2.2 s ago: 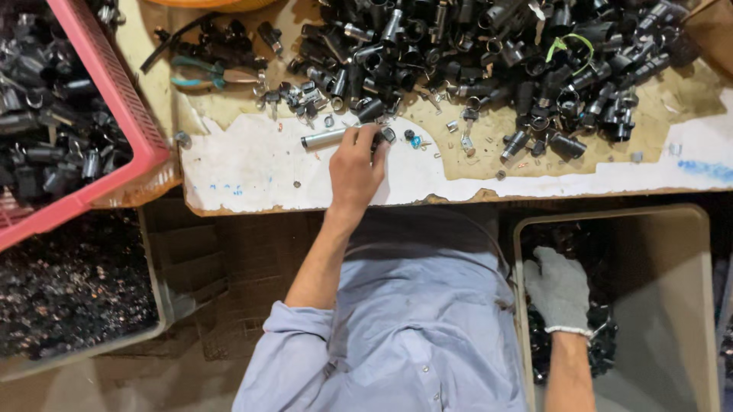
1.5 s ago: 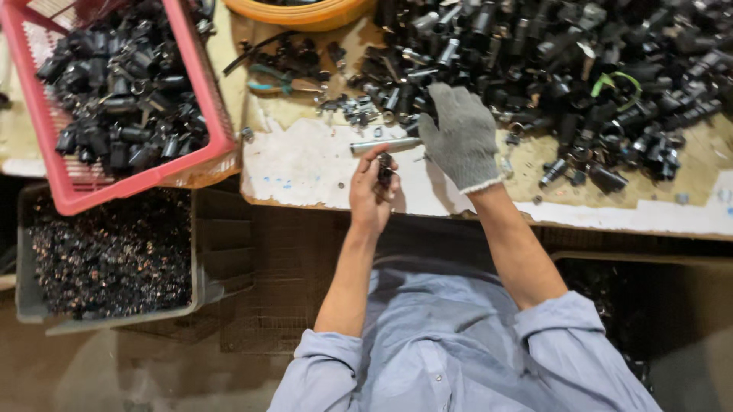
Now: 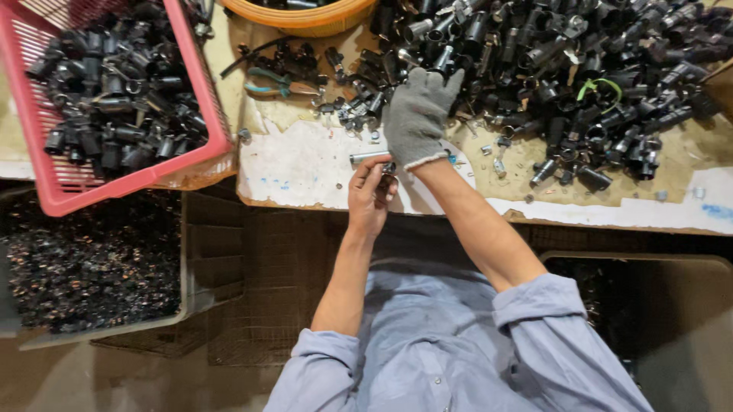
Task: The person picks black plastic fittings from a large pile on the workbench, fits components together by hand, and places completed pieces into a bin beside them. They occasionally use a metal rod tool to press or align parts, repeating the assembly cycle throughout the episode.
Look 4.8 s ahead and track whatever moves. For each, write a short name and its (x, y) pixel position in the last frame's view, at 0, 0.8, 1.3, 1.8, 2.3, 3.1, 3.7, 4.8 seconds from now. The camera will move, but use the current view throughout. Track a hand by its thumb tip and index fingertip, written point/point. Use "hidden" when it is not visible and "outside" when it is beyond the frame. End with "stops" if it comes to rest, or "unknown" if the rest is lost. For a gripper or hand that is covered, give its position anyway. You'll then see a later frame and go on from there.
small black switch insert with metal contacts: (385, 177) (400, 173) (432, 240) (429, 250) (421, 227) (345, 140) stops
small black switch insert: hidden hidden hidden hidden hidden (319, 146) hidden (459, 265)
black cylindrical plastic fitting: hidden (480, 214) (454, 240) (450, 249) (467, 244) (480, 188) (491, 225) (464, 267)
left hand: (379, 159)/(388, 150) (396, 166)/(399, 165) (447, 236)/(444, 228) (446, 245)/(447, 238) (421, 222)/(424, 222) (330, 126)/(325, 118) (418, 246)/(428, 246) (460, 267)/(462, 260)
right hand: (382, 100)/(398, 96) (458, 201)/(469, 205) (446, 248)/(450, 223) (447, 255)/(445, 215) (451, 242)/(463, 207) (464, 181)/(473, 163) (472, 217)/(482, 200) (454, 276)/(457, 235)

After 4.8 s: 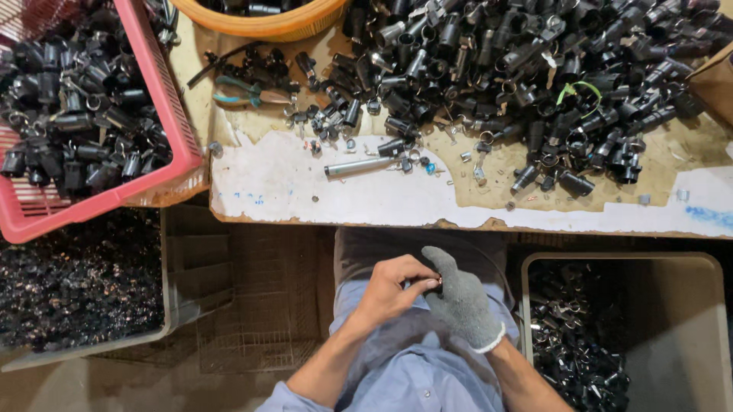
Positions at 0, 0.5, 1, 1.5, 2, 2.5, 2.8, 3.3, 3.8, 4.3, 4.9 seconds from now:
pointed metal rod tool: (362, 166) (362, 166) (362, 166) (362, 166) (362, 166) (352, 172) (362, 171) (355, 186) (391, 203) (411, 221) (443, 208)
black cylindrical plastic fitting: (439, 283) (491, 292) hidden hidden hidden hidden hidden hidden hidden hidden hidden
black cylindrical plastic fitting: (392, 148) (392, 148) (392, 148) (392, 148) (391, 147) (467, 166) (482, 184) (470, 190) (492, 185) (465, 189) (475, 193)
left hand: (434, 285)/(435, 277) (420, 239)/(418, 235) (394, 164)/(388, 139) (391, 186)/(388, 181) (370, 185)/(366, 174) (378, 180)/(369, 162) (372, 181)/(364, 158) (348, 192)/(354, 179) (387, 216)/(389, 195) (410, 230)/(408, 209) (442, 220)/(442, 206)
right hand: (430, 291)/(431, 249) (491, 276)/(486, 257) (526, 282)/(534, 270) (445, 223)/(445, 209) (388, 162)/(387, 140) (442, 174)/(458, 156) (454, 175)/(470, 174) (442, 178)/(463, 159) (466, 170)/(477, 161) (446, 178)/(462, 167) (448, 180)/(467, 182)

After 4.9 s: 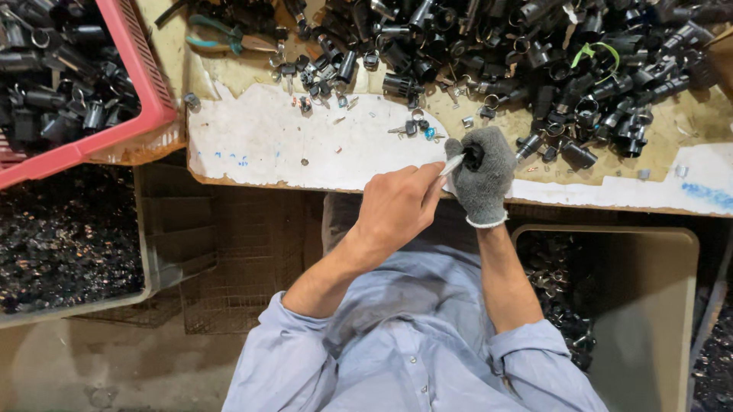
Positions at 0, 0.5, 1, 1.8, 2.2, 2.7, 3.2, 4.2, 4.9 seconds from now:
pointed metal rod tool: (448, 168) (435, 165) (433, 164) (372, 124) (375, 131) (466, 157) (470, 140) (476, 143) (476, 144)
black cylindrical plastic fitting: (472, 157) (473, 157) (477, 161) (483, 140) (489, 128) (495, 136) (493, 137) (502, 139) (506, 134)
left hand: (441, 182)/(441, 168) (446, 185)/(441, 172) (440, 187)/(440, 182) (381, 136)/(377, 124) (382, 134)/(377, 122) (459, 170)/(462, 154) (468, 162)/(471, 144) (472, 174)/(483, 145) (491, 165)/(490, 150)
right hand: (447, 141)/(467, 143) (448, 142)/(464, 143) (453, 151)/(467, 151) (462, 137)/(477, 108) (483, 138)/(486, 105) (514, 125)/(501, 106) (511, 123)/(496, 113) (515, 117)/(498, 118) (478, 139)/(476, 128)

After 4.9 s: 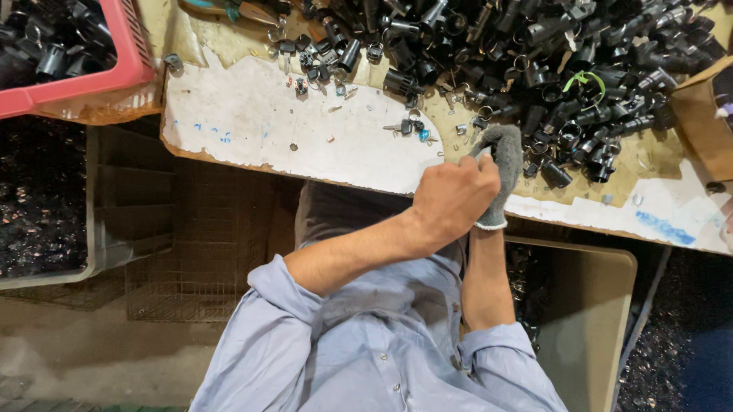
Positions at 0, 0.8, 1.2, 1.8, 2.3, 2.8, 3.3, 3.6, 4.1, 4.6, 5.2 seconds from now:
pointed metal rod tool: (484, 154) (475, 171) (476, 166) (485, 167) (483, 160) (479, 168) (477, 165) (473, 173) (373, 134) (378, 132) (383, 136)
black cylindrical plastic fitting: (493, 149) (488, 153) (496, 161) (498, 159) (494, 157) (497, 161) (493, 159) (506, 155) (532, 159) hidden hidden
left hand: (479, 176)/(479, 162) (467, 194)/(480, 161) (459, 191)/(470, 170) (466, 193)/(479, 166) (467, 188)/(482, 158) (466, 192)/(472, 168) (470, 185)/(484, 155) (453, 190)/(465, 175) (372, 146)/(369, 128) (372, 149)/(369, 133) (373, 154)/(373, 140)
right hand: (466, 149)/(466, 138) (493, 135)/(481, 137) (526, 139)/(502, 139) (526, 137)/(504, 132) (496, 140)/(491, 140) (536, 144)/(500, 137) (509, 141)/(501, 128) (534, 145)/(509, 134) (512, 151)/(543, 144) (503, 116)/(530, 113) (609, 108)/(625, 102)

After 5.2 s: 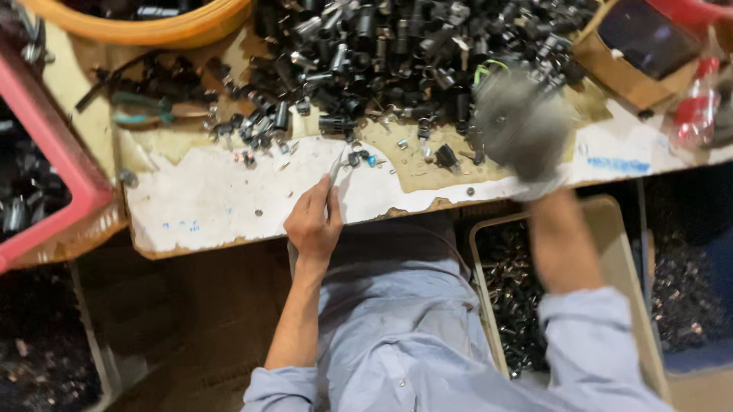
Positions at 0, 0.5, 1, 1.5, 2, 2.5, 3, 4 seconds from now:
pointed metal rod tool: (334, 169) (333, 178) (328, 176) (315, 177) (309, 177) (318, 178) (321, 176) (320, 166)
black cylindrical plastic fitting: (334, 125) (334, 125) (334, 125) (330, 122) (370, 144) (422, 197) (419, 213) hidden
black cylindrical plastic fitting: hidden hidden hidden hidden (316, 113) (316, 113) (316, 113) (301, 105)
left hand: (332, 189)/(327, 177) (330, 190)/(325, 174) (327, 188)/(319, 173) (317, 187)/(308, 177) (313, 183)/(302, 175) (321, 187)/(311, 178) (324, 184)/(315, 174) (331, 177)/(307, 153)
right hand: (511, 80)/(522, 70) (368, 177)/(362, 149) outside (335, 135)/(335, 119) (355, 156)/(359, 129) (391, 179)/(408, 190) (389, 202)/(405, 205) (301, 118)/(295, 90)

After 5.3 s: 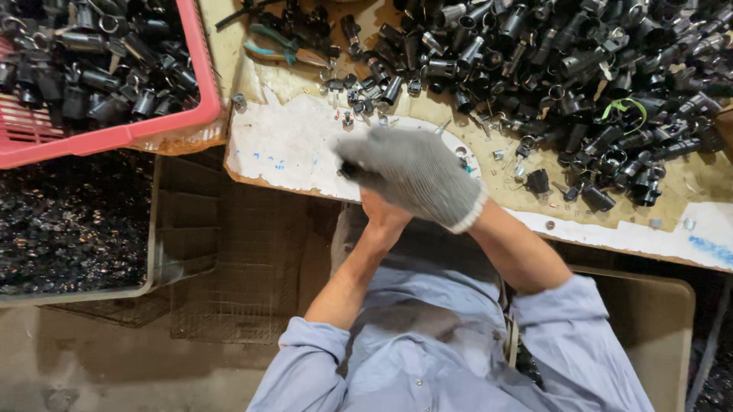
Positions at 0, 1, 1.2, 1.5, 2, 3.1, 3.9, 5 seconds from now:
black cylindrical plastic fitting: hidden (473, 94) (485, 145) (493, 187) (383, 222) hidden hidden hidden
black cylindrical plastic fitting: (463, 100) (463, 100) (463, 100) (463, 100) (463, 100) (469, 97) (481, 202) hidden
left hand: (427, 177)/(395, 143) (415, 164)/(406, 136) (419, 168)/(410, 141) (419, 168)/(411, 143) (420, 172)/(409, 150) (419, 166)/(409, 152) stops
right hand: (354, 177)/(342, 149) (446, 87)/(469, 75) (464, 127)/(489, 130) (475, 153)/(487, 165) (377, 235)/(365, 209) (459, 95)/(474, 91) (454, 171)/(469, 189) (415, 43)/(402, 11)

